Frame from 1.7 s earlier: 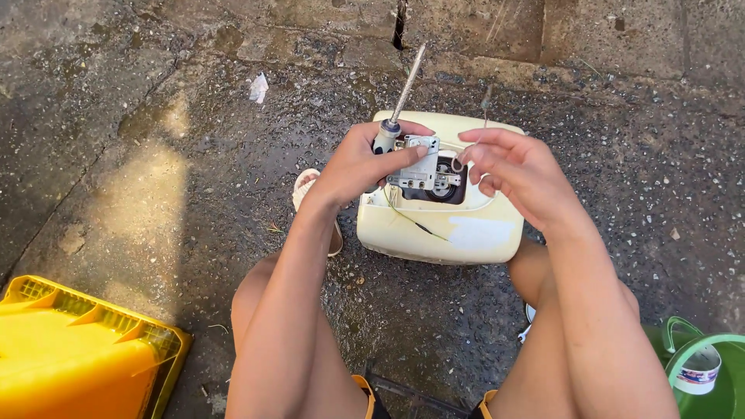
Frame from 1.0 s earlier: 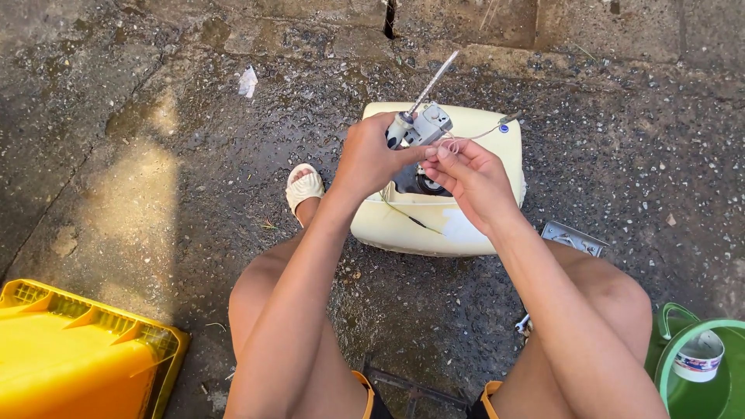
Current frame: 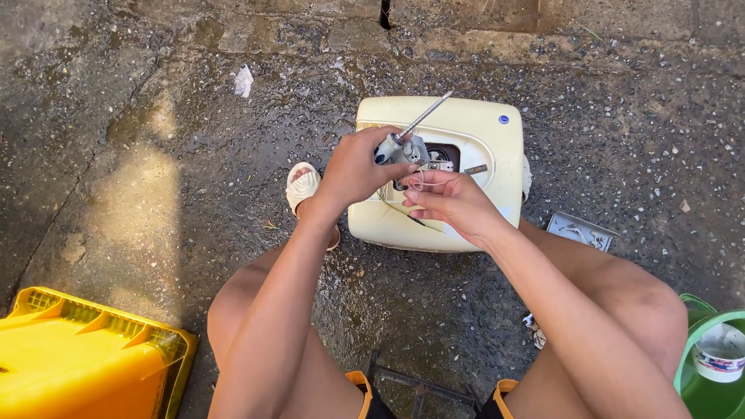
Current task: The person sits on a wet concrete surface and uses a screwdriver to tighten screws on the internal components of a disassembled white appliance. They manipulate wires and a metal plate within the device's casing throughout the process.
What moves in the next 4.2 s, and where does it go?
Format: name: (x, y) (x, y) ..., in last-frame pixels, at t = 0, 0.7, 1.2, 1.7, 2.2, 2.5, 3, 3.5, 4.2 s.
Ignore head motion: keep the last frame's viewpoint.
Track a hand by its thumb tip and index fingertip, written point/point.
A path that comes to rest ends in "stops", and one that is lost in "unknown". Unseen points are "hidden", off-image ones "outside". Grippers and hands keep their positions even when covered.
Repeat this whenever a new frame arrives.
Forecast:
grey and blue handled screwdriver: (400, 137) (402, 155) (407, 157) (405, 155) (404, 155) (404, 154) (409, 157) (430, 176) (426, 166)
grey metal thermostat with wire probe: (410, 155) (392, 161) (399, 162) (398, 162) (398, 161) stops
left hand: (407, 172)/(406, 140) (391, 169)/(396, 151) (393, 171)/(400, 154) (393, 171)/(400, 151) (392, 171)/(399, 150) (394, 171)/(400, 151) (400, 171)/(405, 149) (422, 189)/(420, 177) (420, 181)/(417, 170)
right hand: (412, 203)/(408, 186) (480, 212)/(480, 184) (476, 211)/(475, 185) (474, 211)/(474, 186) (470, 207)/(468, 187) (448, 196)/(446, 191) (443, 194)/(442, 193) (442, 183)/(444, 180) (442, 186)/(445, 176)

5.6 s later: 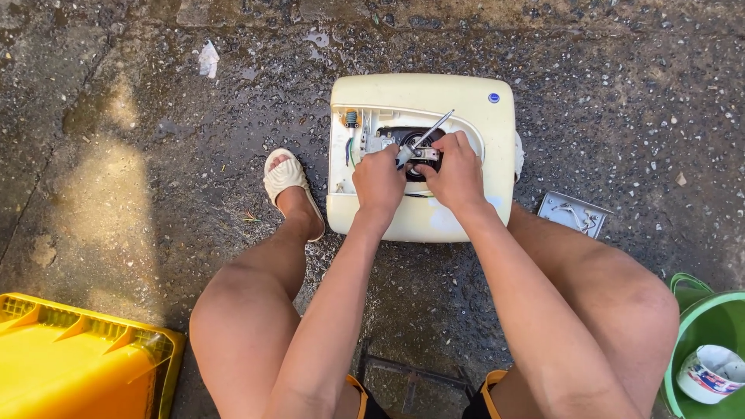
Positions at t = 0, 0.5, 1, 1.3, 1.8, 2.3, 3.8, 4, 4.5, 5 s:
grey and blue handled screwdriver: (410, 149) (410, 138) (411, 140) (408, 135) (407, 139) (258, 108) (224, 98) (230, 97) (228, 86) (229, 87)
left hand: (405, 167)/(398, 160) (405, 167)/(395, 158) (407, 164)/(396, 154) (405, 162)/(397, 152) (406, 161)/(393, 150) (299, 113)/(298, 112) (264, 96)/(270, 94) (269, 93)/(274, 91) (269, 85)/(276, 87) (268, 84)/(275, 84)
right hand: (422, 169)/(437, 149) (423, 168)/(438, 151) (426, 167)/(439, 149) (428, 165)/(441, 148) (431, 163)/(437, 147) (421, 164)/(422, 145) (401, 155)/(395, 147) (386, 161)/(382, 134) (383, 159)/(380, 136) (386, 159)/(387, 140)

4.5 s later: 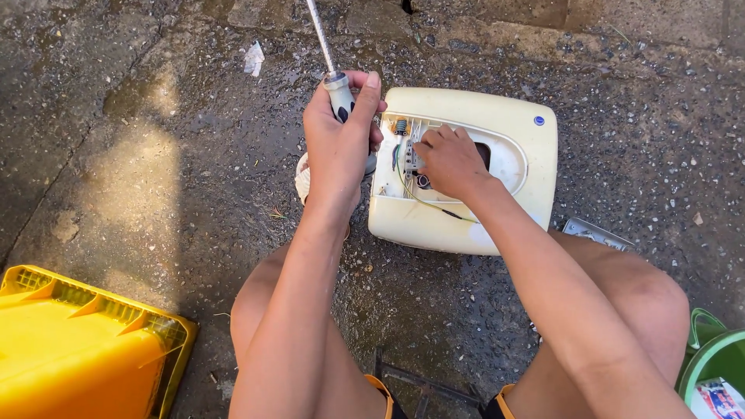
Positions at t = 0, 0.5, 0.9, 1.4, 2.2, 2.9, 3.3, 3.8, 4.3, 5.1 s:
grey and blue handled screwdriver: (335, 80) (336, 81) (338, 80) (338, 80) (337, 80) (502, 96) (572, 123) (437, 126) (416, 115) (487, 144)
left hand: (374, 83)/(375, 86) (374, 82)/(374, 84) (378, 83)/(378, 84) (377, 80)/(378, 82) (377, 80)/(377, 80) (520, 104)/(529, 97) (592, 133)/(589, 130) (445, 132)/(445, 124) (424, 119)/(422, 115) (495, 131)/(507, 140)
right hand: (423, 168)/(422, 146) (425, 168)/(427, 151) (426, 166)/(427, 153) (426, 170)/(424, 148) (427, 173)/(424, 144) (512, 186)/(517, 130) (605, 195)/(619, 158) (537, 256)/(538, 252) (535, 252)/(532, 251) (616, 193)/(618, 180)

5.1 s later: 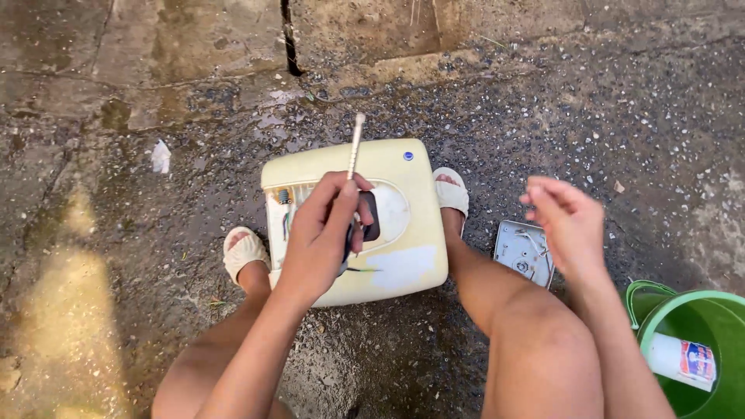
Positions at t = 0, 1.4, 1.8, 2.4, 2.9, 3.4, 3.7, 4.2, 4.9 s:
grey and blue handled screwdriver: (348, 200) (322, 199) (327, 168) (337, 195) (348, 195) (309, 219) (314, 217) (316, 219) (317, 213)
small metal screw: (527, 186) (344, 113) (262, 70) hidden hidden hidden hidden hidden hidden
left hand: (350, 187)/(371, 190) (326, 206)/(342, 204) (303, 169)/(335, 167) (248, 159)/(252, 150) (318, 233)/(324, 225) (328, 230)/(331, 227) (329, 232)/(331, 229) (327, 234)/(328, 234) (328, 235)/(329, 236)
right hand: (533, 199)/(533, 185) (352, 186)/(346, 143) (349, 232)/(340, 190) (391, 234)/(377, 199) (365, 187)/(366, 148) (310, 220)/(298, 191) (315, 222)/(303, 194) stops

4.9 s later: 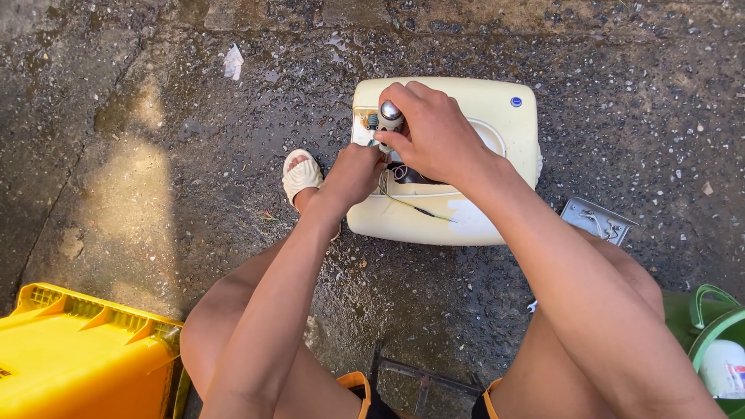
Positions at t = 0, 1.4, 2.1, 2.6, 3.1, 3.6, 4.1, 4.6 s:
grey and blue handled screwdriver: (388, 130) (389, 117) (393, 126) (389, 128) (378, 131) (381, 128) (396, 124) (425, 112)
left hand: (380, 165)/(379, 167) (375, 162)/(380, 155) (377, 167)/(383, 161) (378, 167)/(385, 162) (376, 165)/(382, 163) (380, 165)/(383, 162) (380, 165)/(378, 151) (373, 160)/(378, 148)
right hand: (385, 136)/(381, 108) (390, 98)/(402, 72) (396, 107)/(404, 82) (391, 117)/(396, 89) (379, 131)/(381, 108) (381, 129)/(384, 106) (398, 118)/(404, 90) (432, 91)/(449, 60)

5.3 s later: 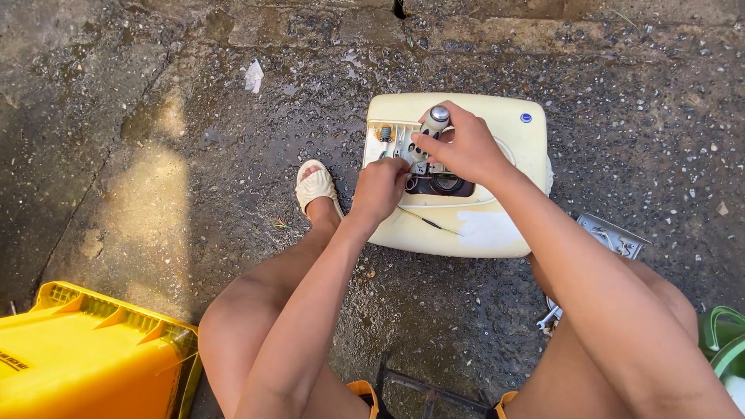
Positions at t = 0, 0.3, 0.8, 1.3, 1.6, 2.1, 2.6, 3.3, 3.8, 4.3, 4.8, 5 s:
grey and blue handled screwdriver: (421, 145) (448, 121) (472, 115) (436, 148) (418, 169) (422, 166) (418, 168) (418, 170) (418, 170) (430, 136) (414, 143) (411, 145)
left hand: (404, 176)/(408, 171) (411, 160)/(416, 153) (386, 163)/(396, 147) (391, 166)/(399, 154) (395, 167)/(396, 161) (400, 180)/(399, 171) (399, 181)/(397, 175) (402, 184)/(392, 175) (399, 186)/(398, 182) stops
right hand: (420, 139)/(426, 127) (438, 125)/(437, 121) (464, 120)/(462, 110) (435, 166)/(434, 158) (426, 182)/(429, 169) (430, 182)/(432, 160) (430, 184)/(430, 159) (431, 185)/(425, 156) (431, 186)/(426, 157) (428, 156)/(422, 143) (405, 158)/(406, 148) (408, 162)/(407, 152)

